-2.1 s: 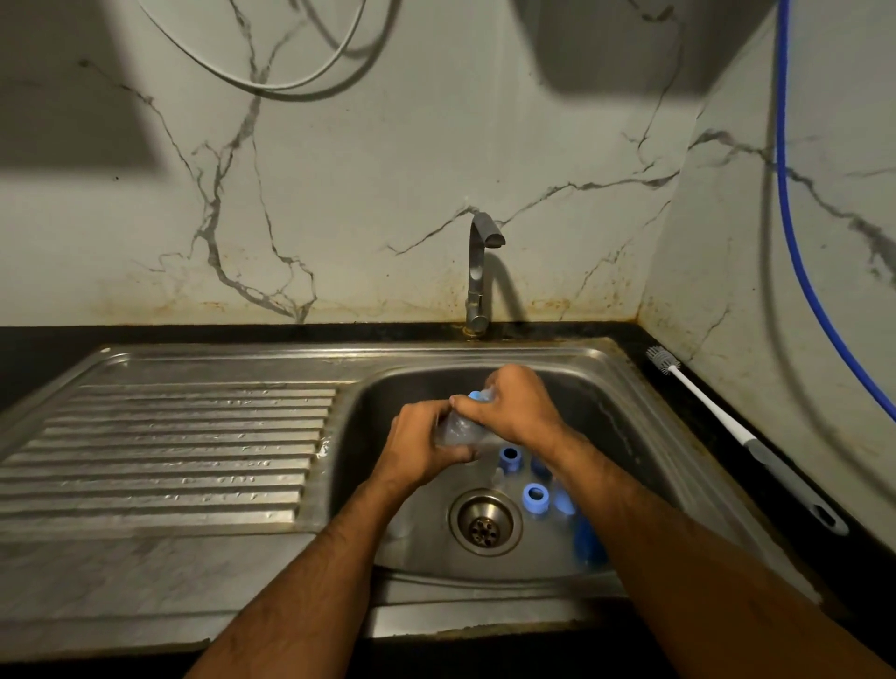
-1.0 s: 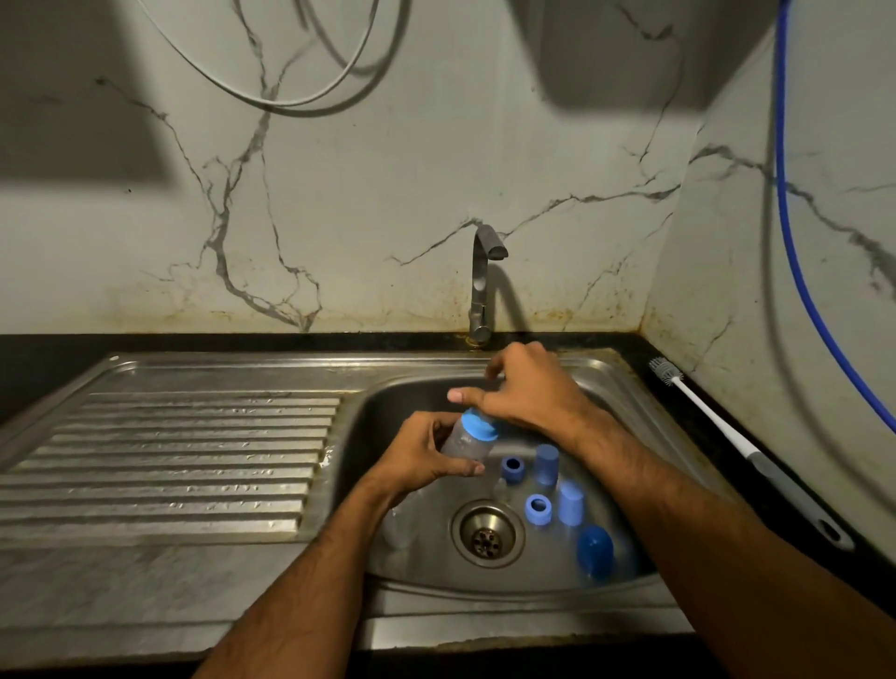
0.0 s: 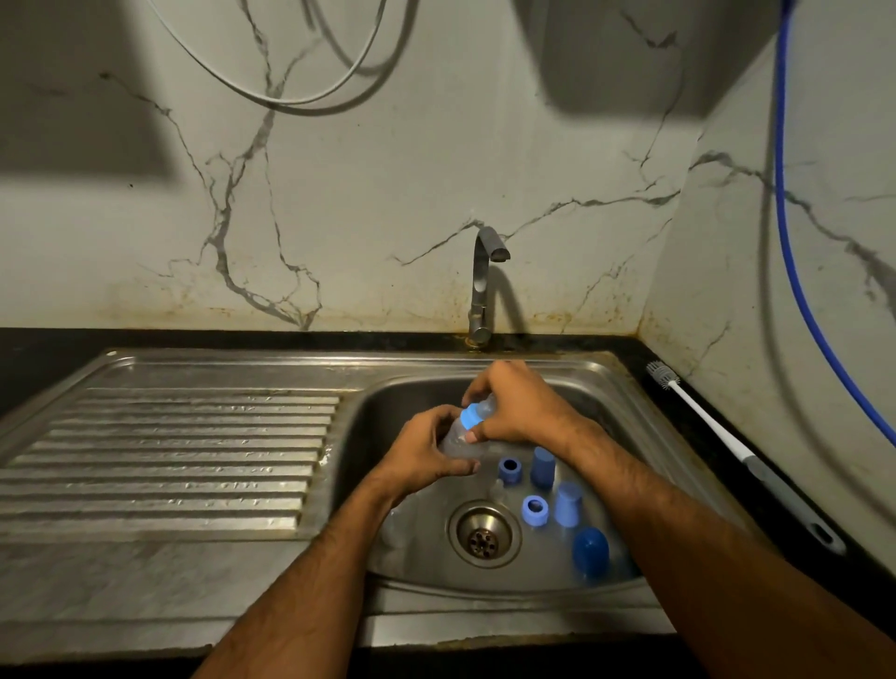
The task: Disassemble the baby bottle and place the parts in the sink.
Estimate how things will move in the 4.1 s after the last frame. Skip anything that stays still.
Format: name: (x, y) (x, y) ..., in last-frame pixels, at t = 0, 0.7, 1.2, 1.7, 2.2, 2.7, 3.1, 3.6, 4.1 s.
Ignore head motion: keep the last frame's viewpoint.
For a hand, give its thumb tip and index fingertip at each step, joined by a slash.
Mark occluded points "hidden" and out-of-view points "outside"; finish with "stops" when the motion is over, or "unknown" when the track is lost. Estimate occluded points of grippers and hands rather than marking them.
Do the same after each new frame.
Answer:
clear baby bottle body: (456, 442) (472, 505) (456, 531) (440, 558) stops
light blue bottle collar ring: (473, 416) (517, 401) (520, 414) (518, 413) (495, 439) (497, 437) (509, 430) (502, 435) (521, 444)
clear silicone bottle nipple: (487, 406) (544, 394) (550, 409) (545, 405) (504, 428) (502, 426) (498, 432) (492, 438) (486, 444)
left hand: (481, 468)/(475, 417) (468, 531)/(480, 481) (440, 573)/(461, 530) (491, 468)/(491, 455) (499, 425)/(504, 424) (498, 423)/(500, 416) (510, 428)/(507, 412) (482, 438)/(502, 427) (498, 449)/(494, 440)
right hand: (463, 431)/(463, 396) (514, 421)/(516, 387) (519, 435)/(519, 399) (517, 432)/(525, 399) (500, 449)/(500, 421) (503, 426)/(509, 418) (511, 425)/(520, 422) (501, 435)/(497, 423) (527, 444)/(517, 429)

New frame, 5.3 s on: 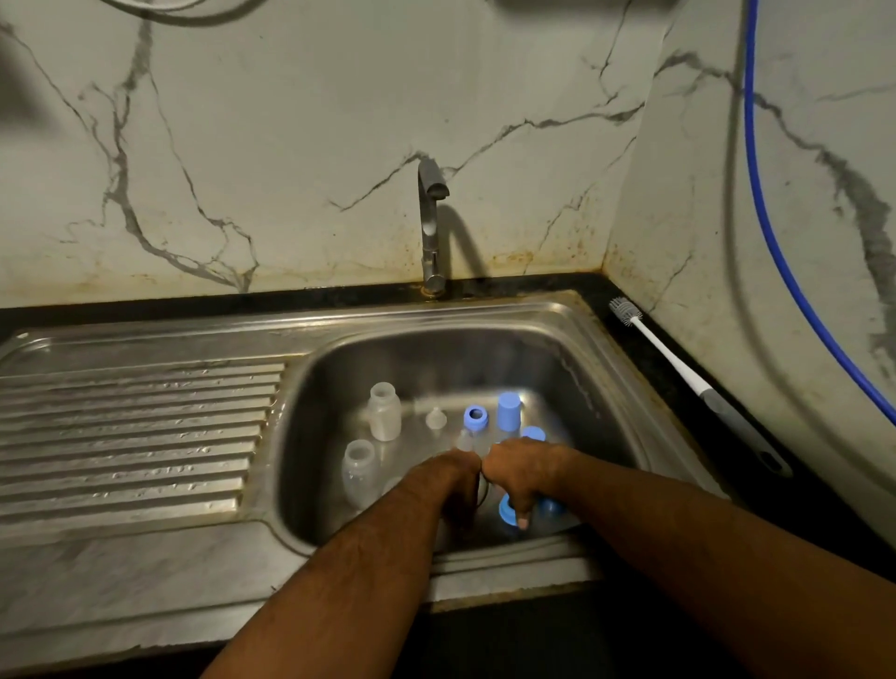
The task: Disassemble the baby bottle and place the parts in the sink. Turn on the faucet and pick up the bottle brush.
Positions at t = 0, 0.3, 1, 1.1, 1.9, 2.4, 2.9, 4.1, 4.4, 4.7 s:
white and grey bottle brush: (699, 385) (699, 385) (699, 385) (699, 385) (699, 385) (699, 385) (699, 385) (699, 385) (699, 385) (686, 368)
left hand: (471, 530)/(463, 504) (484, 530)/(469, 511) (472, 519)/(467, 508) (473, 518)/(468, 505) (445, 325)/(438, 329) (438, 258)/(433, 264) (436, 255)/(437, 255) (411, 331)/(416, 346) (467, 349)/(469, 374) (534, 357)/(534, 386)
right hand: (518, 526)/(504, 485) (522, 524)/(510, 491) (496, 477)/(514, 466) (496, 477)/(513, 467) (478, 319)/(493, 295) (470, 280)/(485, 268) (469, 282)/(483, 275) (492, 319)/(502, 320) (563, 348)/(574, 354) (672, 382)/(674, 371)

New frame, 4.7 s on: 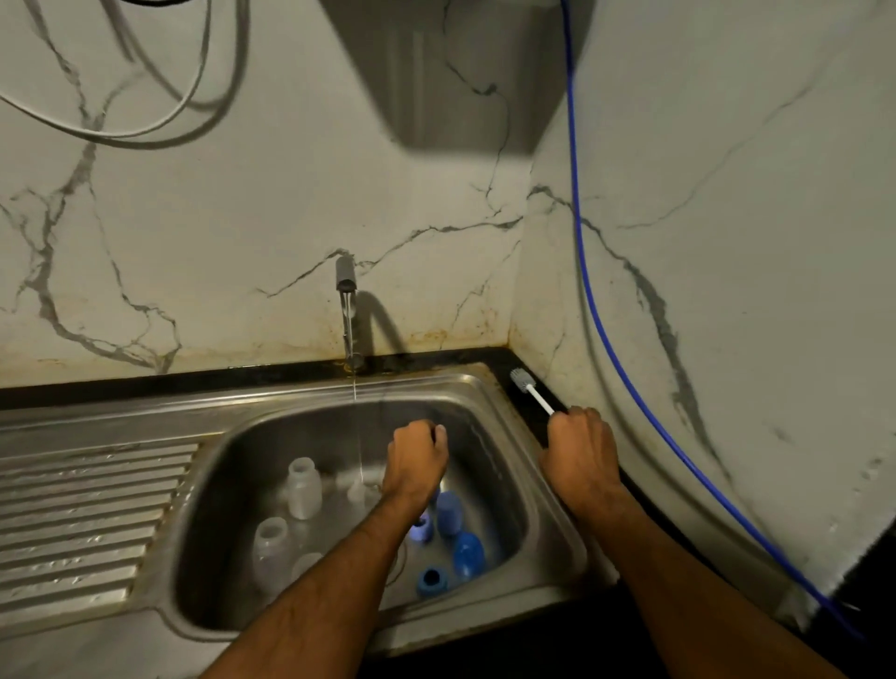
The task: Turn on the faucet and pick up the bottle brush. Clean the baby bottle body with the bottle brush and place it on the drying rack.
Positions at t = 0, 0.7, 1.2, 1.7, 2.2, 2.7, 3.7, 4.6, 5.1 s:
white and grey bottle brush: (567, 427) (556, 432) (463, 443) (450, 445) (445, 454) (444, 454) (430, 451) (389, 443) (399, 442)
clear baby bottle body: (304, 489) (304, 489) (304, 489) (305, 476) (305, 465) (306, 469) (344, 443) (294, 423) (306, 407)
left hand: (438, 424)/(440, 451) (431, 430)/(431, 458) (342, 440)/(341, 468) (317, 454)/(315, 469) (315, 468)/(296, 459) (317, 478)/(294, 460) (359, 459)/(354, 423) (298, 396)/(300, 407) (309, 393)/(305, 395)
right hand: (552, 440)/(555, 431) (545, 450)/(552, 430) (459, 438)/(467, 444) (445, 447)/(451, 457) (426, 448)/(445, 459) (425, 448)/(445, 458) (403, 445)/(416, 453) (366, 438)/(364, 438) (375, 436)/(379, 451)

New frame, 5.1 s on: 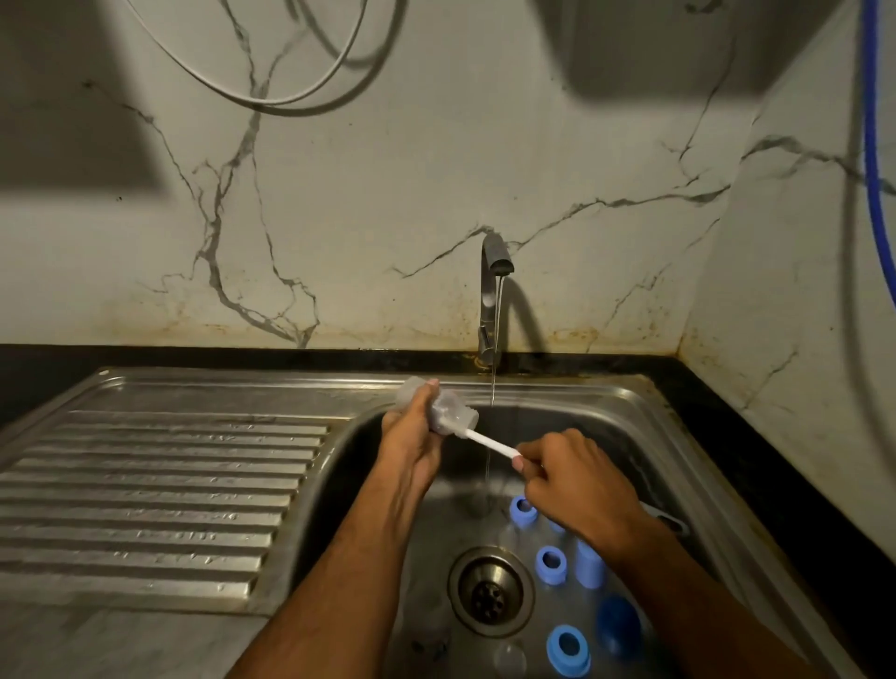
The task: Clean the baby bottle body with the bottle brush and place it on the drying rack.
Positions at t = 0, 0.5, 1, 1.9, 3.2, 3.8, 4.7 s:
white and grey bottle brush: (543, 466) (546, 466) (542, 466) (546, 467) (584, 466) (606, 468) (572, 476)
clear baby bottle body: (437, 406) (438, 403) (433, 404) (434, 410) (409, 412) (410, 419) (419, 416)
left hand: (441, 389)/(436, 391) (441, 384)/(437, 388) (438, 385)/(436, 388) (447, 389)/(442, 398) (418, 382)/(405, 394) (413, 395)/(403, 406) (434, 394)/(419, 397)
right hand: (517, 456)/(519, 476) (517, 451)/(519, 464) (513, 453)/(510, 460) (518, 452)/(516, 458) (555, 457)/(561, 478) (578, 454)/(584, 476) (544, 462)/(547, 488)

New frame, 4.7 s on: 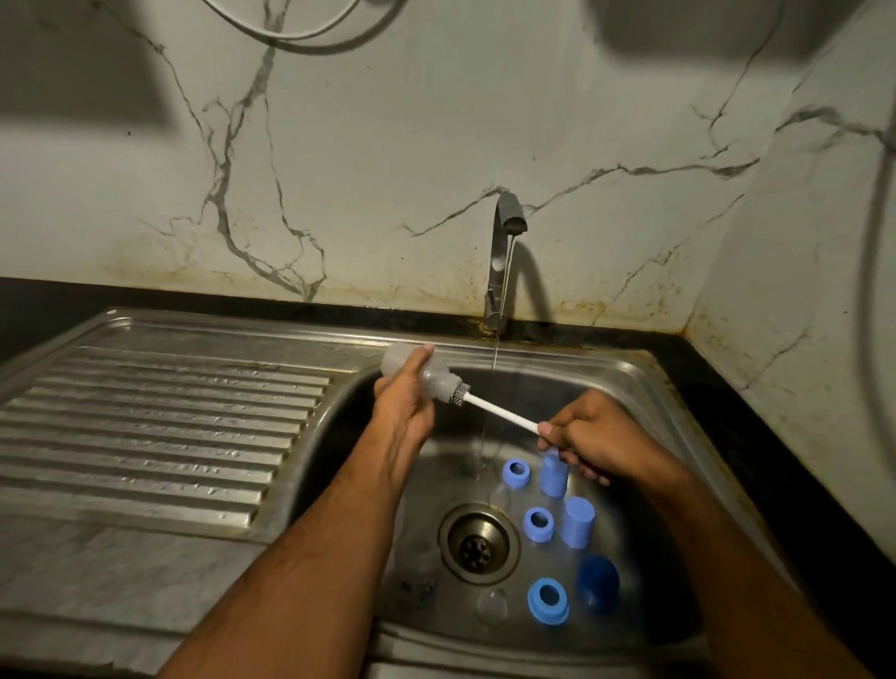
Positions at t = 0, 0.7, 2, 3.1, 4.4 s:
white and grey bottle brush: (567, 440) (544, 437) (568, 440) (563, 444) (600, 446)
left hand: (437, 353)/(422, 356) (448, 355)/(427, 360) (432, 350)/(420, 355) (434, 345)/(422, 354) (428, 361)/(407, 375)
right hand: (541, 425)/(541, 449) (531, 419)/(530, 449) (547, 417)/(547, 445) (543, 423)/(543, 451) (582, 424)/(583, 453)

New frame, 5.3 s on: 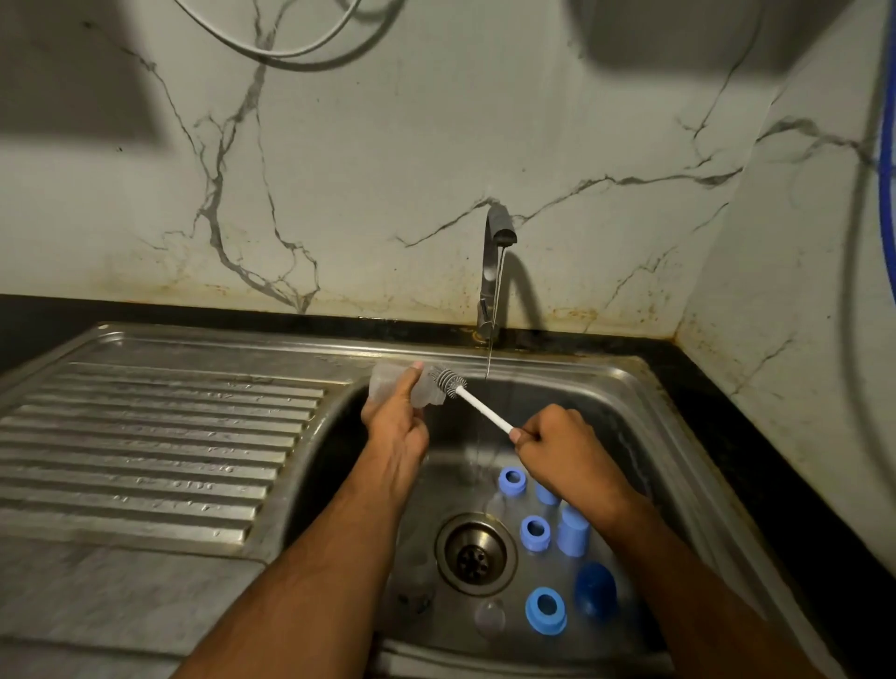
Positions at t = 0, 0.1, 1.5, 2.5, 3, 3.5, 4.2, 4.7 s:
white and grey bottle brush: (533, 447) (526, 449) (524, 446) (526, 444) (524, 444) (527, 435) (533, 434) (585, 443)
clear baby bottle body: (407, 385) (400, 388) (406, 383) (402, 382) (404, 382) (414, 377) (433, 377) (425, 394)
left hand: (426, 367)/(409, 377) (418, 369)/(402, 380) (424, 371)/(407, 372) (429, 370)/(417, 371) (426, 366)/(411, 371) (436, 370)/(420, 368) (454, 373)/(439, 371) (431, 369)/(421, 385)
right hand: (515, 429)/(535, 459) (510, 432)/(531, 458) (503, 428)/(519, 454) (509, 428)/(527, 451) (506, 428)/(521, 452) (510, 420)/(520, 442) (518, 416)/(529, 436) (562, 430)/(573, 450)

